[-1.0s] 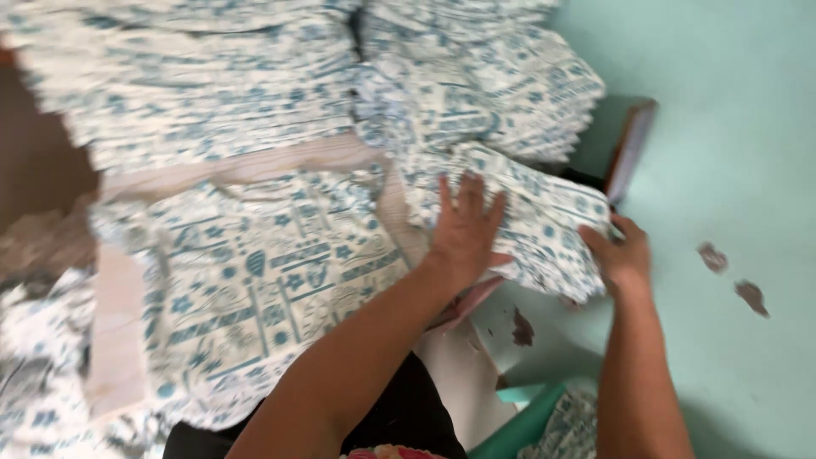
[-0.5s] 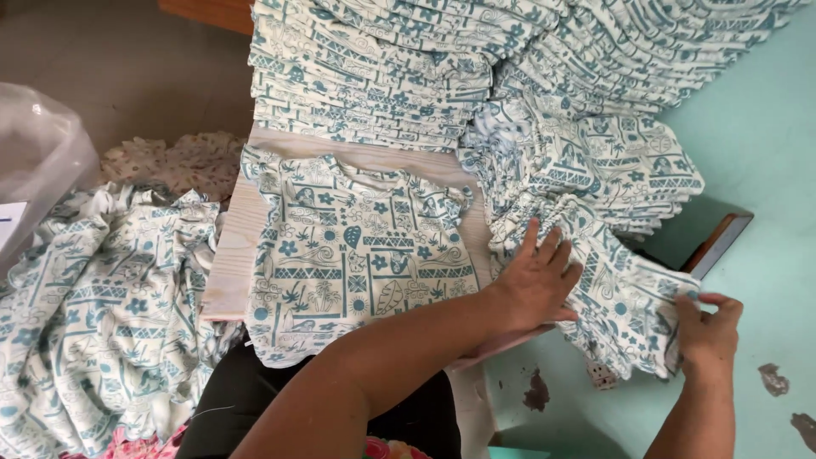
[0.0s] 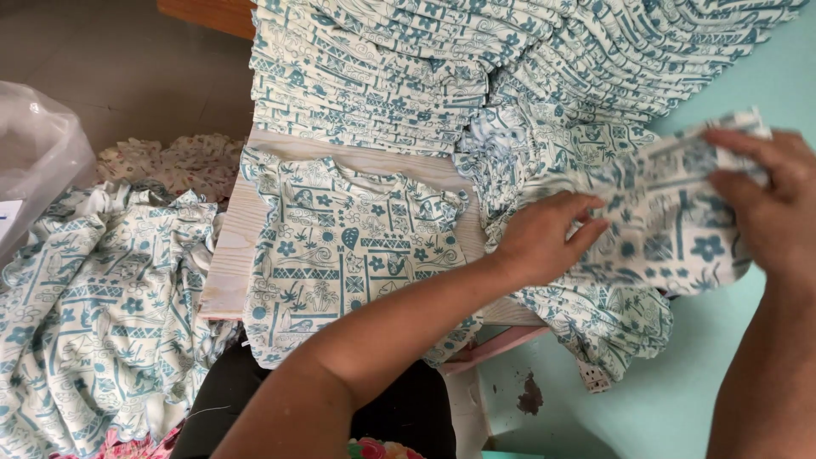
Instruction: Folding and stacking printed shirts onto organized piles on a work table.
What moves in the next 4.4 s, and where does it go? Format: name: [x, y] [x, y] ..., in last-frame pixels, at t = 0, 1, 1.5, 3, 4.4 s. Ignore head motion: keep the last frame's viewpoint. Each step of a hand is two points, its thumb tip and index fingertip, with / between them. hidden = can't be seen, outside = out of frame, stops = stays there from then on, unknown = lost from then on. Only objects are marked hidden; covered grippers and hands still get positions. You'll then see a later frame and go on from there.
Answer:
teal and white printed shirt: [354, 261] [354, 261] [354, 261] [361, 314] [379, 249]
folded teal and white printed shorts: [657, 214] [376, 186] [367, 215] [353, 246] hidden
left hand: [602, 223]/[602, 203] [328, 116]/[338, 122] [279, 229]/[310, 222] [217, 329]/[226, 343] [135, 318]/[142, 331]
right hand: [723, 172]/[711, 135] [464, 241]/[453, 231] [439, 248]/[423, 242] [518, 322]/[492, 328] [471, 275]/[472, 265]

